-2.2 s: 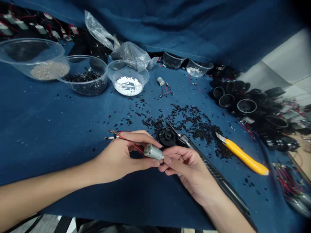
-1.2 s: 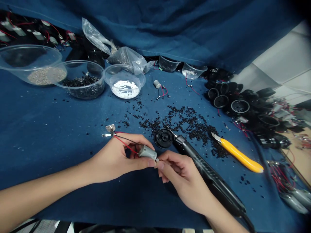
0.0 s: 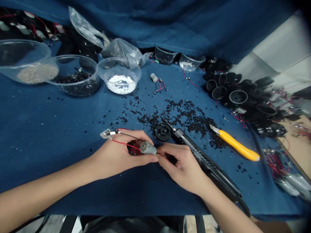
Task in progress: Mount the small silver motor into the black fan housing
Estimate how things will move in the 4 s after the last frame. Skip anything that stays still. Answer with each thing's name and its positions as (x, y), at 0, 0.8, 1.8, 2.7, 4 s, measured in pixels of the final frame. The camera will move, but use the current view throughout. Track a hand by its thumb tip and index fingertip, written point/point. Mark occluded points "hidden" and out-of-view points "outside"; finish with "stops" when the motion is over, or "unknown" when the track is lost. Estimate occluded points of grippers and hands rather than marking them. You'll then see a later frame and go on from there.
small silver motor with wires: (148, 148) (155, 151) (152, 153) stops
left hand: (156, 158)/(153, 150) (142, 157)/(149, 146) (145, 156)/(154, 132) (146, 152)/(149, 134) (146, 153)/(150, 133)
right hand: (156, 157)/(156, 162) (153, 159)/(154, 152) (149, 156)/(157, 154) (145, 153)/(154, 148) (147, 154)/(157, 155)

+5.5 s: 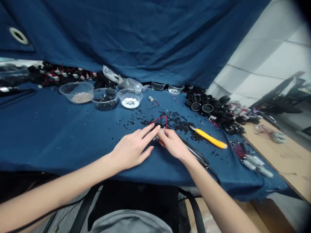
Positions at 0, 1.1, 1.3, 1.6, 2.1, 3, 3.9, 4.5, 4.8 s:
small silver motor with wires: (158, 135) (160, 124) (162, 123) (162, 123) (154, 120) (148, 128) (148, 129) (148, 129) (149, 133)
yellow utility knife: (209, 138) (209, 138) (209, 138) (209, 138) (209, 138) (172, 138) (170, 139) (169, 138) (173, 133)
left hand: (152, 145)/(159, 128) (152, 127)/(154, 133) (158, 127)/(160, 120) (166, 128)/(166, 124) (160, 125)/(159, 126) (150, 132)/(151, 125) (150, 132)/(151, 126) (150, 132)/(151, 126) (152, 135)/(153, 130)
right hand: (155, 129)/(159, 141) (162, 116)/(159, 133) (168, 115)/(154, 127) (170, 116)/(150, 125) (205, 134)/(207, 131) (166, 140)/(169, 137) (166, 142)/(168, 138) (166, 141)/(167, 138) (170, 136)/(172, 136)

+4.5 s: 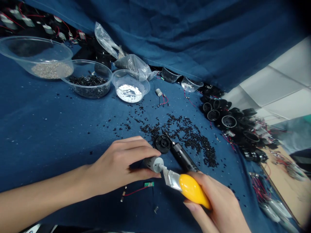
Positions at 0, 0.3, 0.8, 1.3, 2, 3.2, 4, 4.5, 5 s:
small silver motor with wires: (155, 164) (158, 178) (155, 169) (155, 169) (160, 183) (152, 161) (95, 135) (56, 117) (156, 138)
yellow utility knife: (192, 189) (194, 173) (199, 195) (195, 196) (211, 183) (222, 168) (224, 172) stops
left hand: (159, 172)/(161, 157) (163, 186)/(166, 173) (161, 180)/(163, 169) (161, 180)/(164, 166) (167, 201)/(170, 182) (159, 173)/(161, 160) unknown
right hand: (186, 199)/(186, 184) (191, 180)/(191, 175) (191, 205)/(189, 188) (188, 208)/(186, 190) (197, 185)/(192, 176) (215, 174)/(218, 171) (183, 158)/(179, 161) (168, 153)/(171, 155) (163, 154)/(168, 135)

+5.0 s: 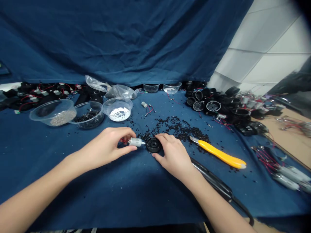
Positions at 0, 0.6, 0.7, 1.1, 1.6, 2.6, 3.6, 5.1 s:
small silver motor with wires: (136, 142) (141, 143) (140, 144) (141, 146) (141, 146) (141, 148) hidden (154, 179)
round black fan housing: (154, 145) (154, 147) (153, 145) (152, 144) (150, 144) (152, 146) (150, 149) (153, 178)
left hand: (137, 148)/(135, 142) (137, 147)/(142, 141) (136, 147)/(142, 141) (139, 149)/(141, 145) (139, 149)/(142, 145) (138, 152)/(143, 144) (142, 151)/(146, 148) (145, 174)/(140, 184)
right hand: (155, 154)/(154, 137) (150, 152)/(151, 141) (151, 150)/(152, 139) (150, 150)/(152, 139) (147, 154)/(150, 133) (153, 146)/(148, 139) (137, 163)/(147, 132) (142, 214)/(138, 160)

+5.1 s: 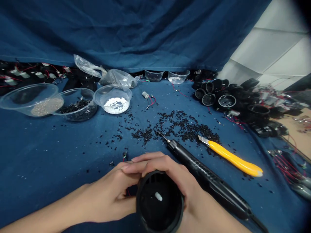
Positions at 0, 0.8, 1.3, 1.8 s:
small silver motor with wires: (158, 196) (128, 157) (108, 131) (106, 155)
round black fan housing: (159, 202) (160, 198) (104, 131) (106, 153)
right hand: outside/(139, 183) outside/(140, 183) (180, 163)/(176, 136) (167, 147)/(166, 138)

